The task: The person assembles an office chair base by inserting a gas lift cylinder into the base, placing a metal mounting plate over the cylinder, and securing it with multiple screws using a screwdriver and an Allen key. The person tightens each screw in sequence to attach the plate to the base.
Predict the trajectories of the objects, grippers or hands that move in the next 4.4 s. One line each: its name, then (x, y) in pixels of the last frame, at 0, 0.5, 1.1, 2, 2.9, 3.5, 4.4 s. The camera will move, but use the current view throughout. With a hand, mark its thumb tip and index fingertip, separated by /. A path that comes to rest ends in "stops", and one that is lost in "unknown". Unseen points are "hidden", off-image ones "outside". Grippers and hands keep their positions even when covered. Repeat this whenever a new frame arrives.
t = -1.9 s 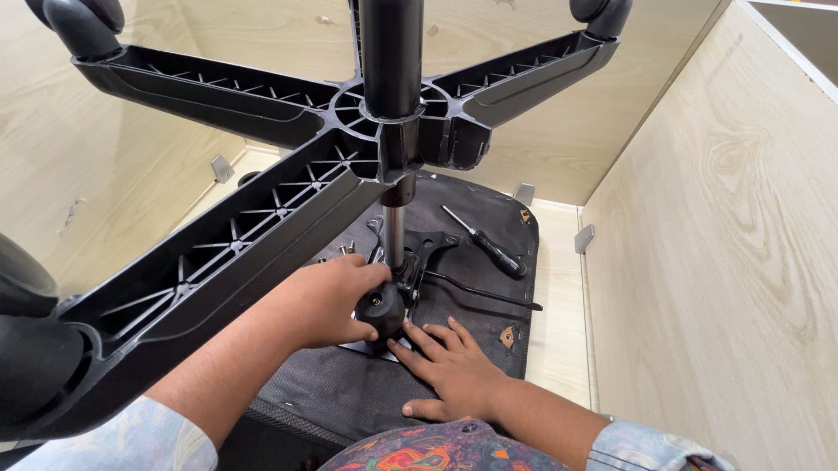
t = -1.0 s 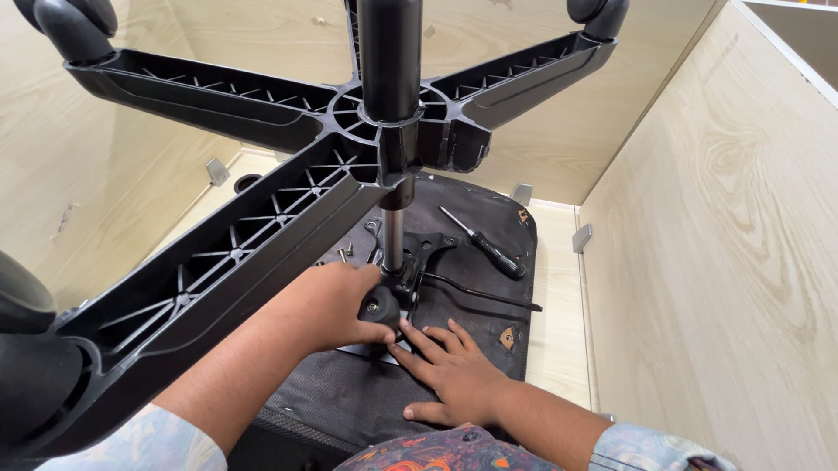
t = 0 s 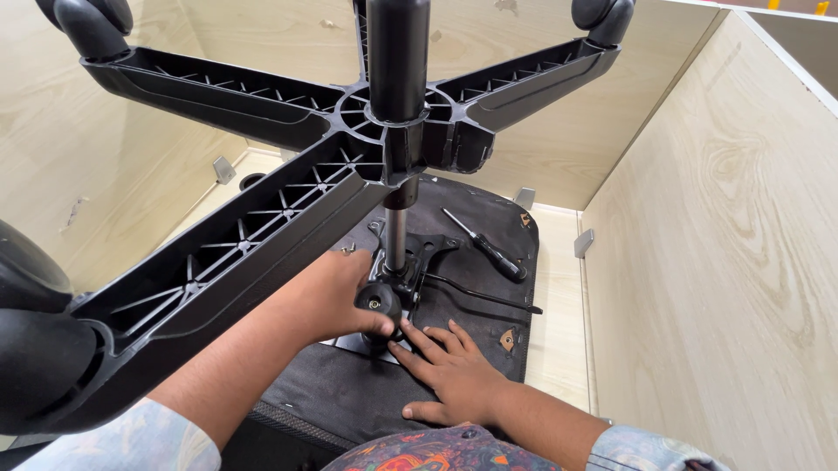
left hand: (381, 333)/(354, 287) (392, 327)/(338, 304) (397, 312)/(345, 297) (345, 321)/(401, 286) (381, 325)/(356, 280) (367, 331)/(387, 283) (369, 338)/(388, 287)

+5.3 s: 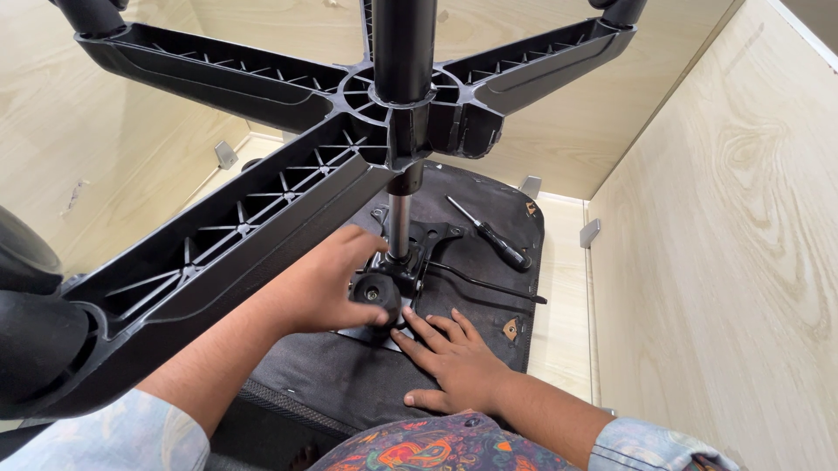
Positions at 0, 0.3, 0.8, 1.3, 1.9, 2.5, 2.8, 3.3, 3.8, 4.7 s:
black round tension knob: (375, 298) (379, 299) (378, 299) (370, 303) (350, 303) (327, 304) (315, 304) (344, 298) (353, 305) (348, 318)
black star-shaped chair base with casters: (399, 103) (399, 103) (399, 103) (380, 102) (284, 59) (287, 91) (230, 92) stops
left hand: (388, 318)/(393, 242) (380, 324)/(364, 257) (386, 320)/(386, 267) (360, 288)/(380, 270) (281, 291)/(316, 276) (296, 377)/(320, 307) (280, 410)/(323, 313) (292, 420)/(343, 321) (270, 420)/(351, 321) (259, 418)/(350, 321)
right hand: (408, 403)/(396, 333) (408, 403)/(396, 332) (408, 404)/(396, 334) (399, 402)/(390, 334) (353, 348)/(371, 314) (293, 340)/(321, 290) (312, 337)/(336, 284) (324, 328)/(371, 290) (335, 319)/(381, 289) (326, 317)/(381, 322)

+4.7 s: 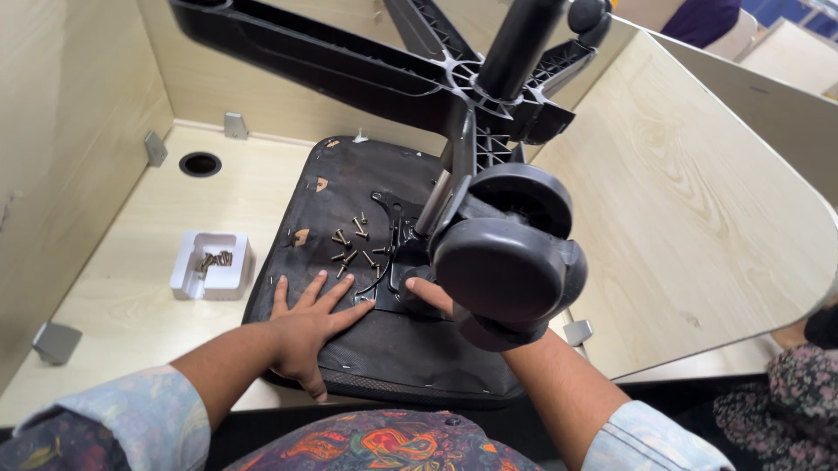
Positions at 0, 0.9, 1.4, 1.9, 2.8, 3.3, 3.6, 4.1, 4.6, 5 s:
black round tension knob: (422, 285) (422, 289) (424, 285) (428, 283) (416, 270) (321, 299) (323, 299) (340, 302) stops
metal coil spring with cap: hidden hidden hidden hidden hidden (417, 286) (416, 279) (418, 256) (367, 281) (353, 291)
left hand: (314, 410)/(372, 301) (318, 414)/(376, 303) (320, 414)/(376, 304) (320, 415)/(376, 304) (430, 285)/(423, 261) (331, 336)/(316, 276) (337, 338)/(317, 263) (353, 334)/(333, 274) (371, 332)/(356, 274) (365, 328)/(349, 279)
right hand: (408, 287)/(446, 283) (424, 308)/(423, 267) (410, 303)/(424, 259) (437, 312)/(424, 260) (418, 302)/(436, 263) (407, 314)/(402, 265) (408, 296)/(408, 267) (405, 278)/(408, 245) (360, 306)/(355, 271) (358, 314)/(342, 275)

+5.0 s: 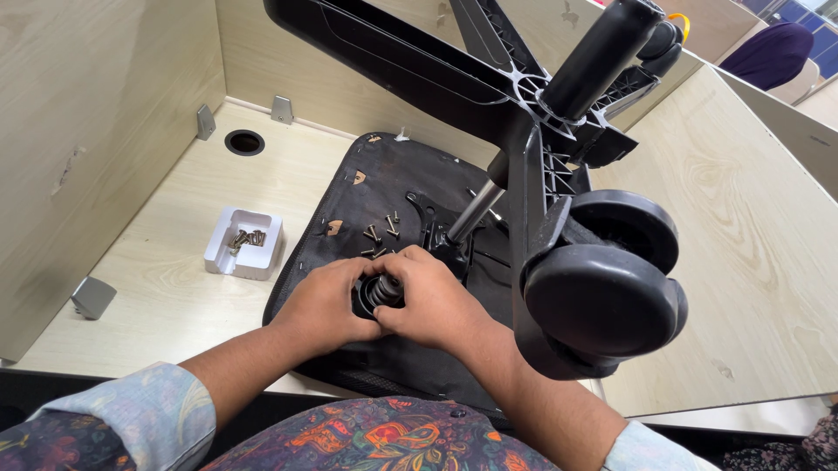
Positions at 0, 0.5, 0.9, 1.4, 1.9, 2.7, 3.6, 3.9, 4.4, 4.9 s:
black round tension knob: (371, 298) (361, 296) (346, 284) (342, 286) (346, 288) hidden (431, 276) stops
metal coil spring with cap: (385, 289) (372, 287) (354, 271) (354, 270) (358, 272) hidden (433, 262) stops
black star-shaped chair base with casters: (553, 111) (553, 111) (553, 111) (553, 111) (553, 111) (612, 125) (612, 142) stops
left hand: (389, 327)/(379, 276) (366, 328)/(356, 281) (349, 313)/(339, 257) (346, 323)/(336, 264) (341, 327)/(331, 256) (361, 322)/(340, 301) (452, 343)/(399, 284) (453, 341)/(396, 287) (451, 341)/(388, 294) (449, 340)/(389, 290)
right hand: (385, 313)/(374, 271) (378, 311)/(371, 270) (377, 316)/(376, 249) (430, 289)/(432, 286) (440, 296)/(433, 261) (479, 327)/(480, 280) (530, 284)/(524, 282) (529, 282)/(523, 277) stops

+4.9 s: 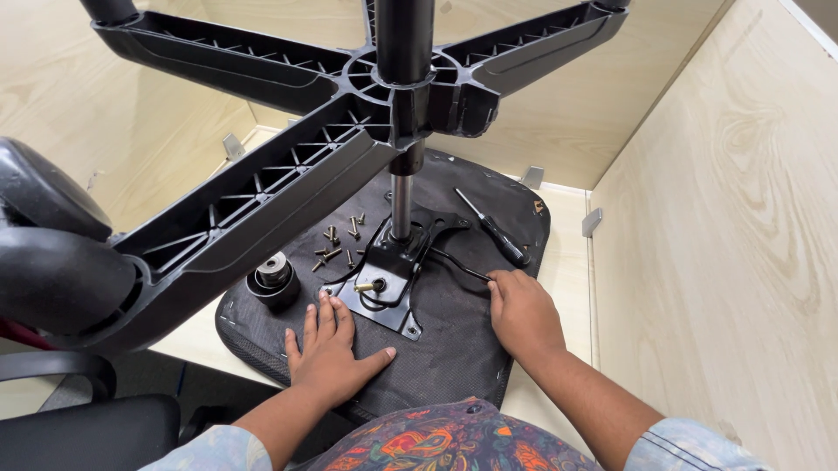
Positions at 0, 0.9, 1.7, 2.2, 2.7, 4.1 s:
brass-coloured screw: hidden hidden hidden hidden (350, 237) (415, 333)
left hand: (391, 354)/(334, 296) (398, 337)/(322, 285) (332, 275)/(335, 244) (333, 248)/(339, 246) (350, 236)/(345, 236) (411, 371)/(409, 330)
right hand: (492, 284)/(492, 280) (489, 282)/(488, 274) (482, 286)/(489, 263) (479, 299)/(494, 267) (475, 309)/(482, 276) (418, 334)/(414, 323)

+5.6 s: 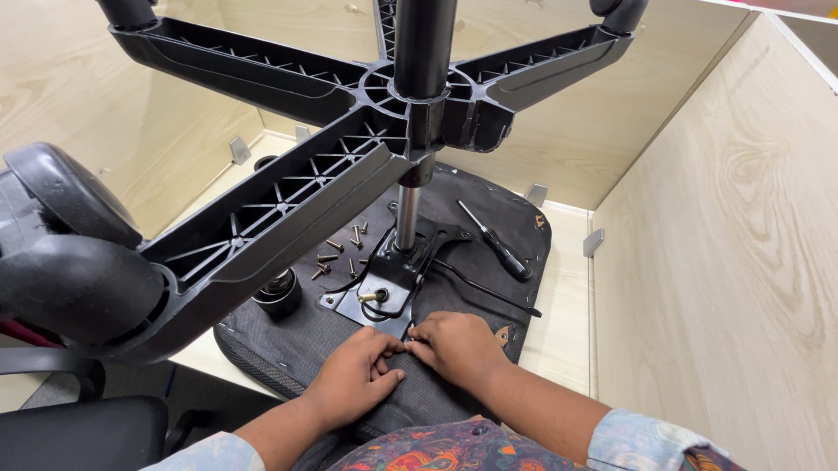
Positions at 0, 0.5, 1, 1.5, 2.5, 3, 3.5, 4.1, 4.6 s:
left hand: (398, 379)/(399, 352) (399, 378)/(398, 352) (397, 374)/(396, 354) (398, 373)/(396, 354) (396, 372)/(394, 353) (398, 369)/(393, 351) (417, 348)/(410, 324) (418, 343)/(427, 334) (422, 344)/(422, 338)
right hand: (411, 347)/(413, 337) (413, 341)/(407, 335) (405, 346)/(425, 337) (404, 348)/(423, 339) (412, 341)/(424, 338) (421, 344)/(416, 337) (430, 345)/(416, 336) (443, 347)/(453, 325) (444, 346)/(451, 324)

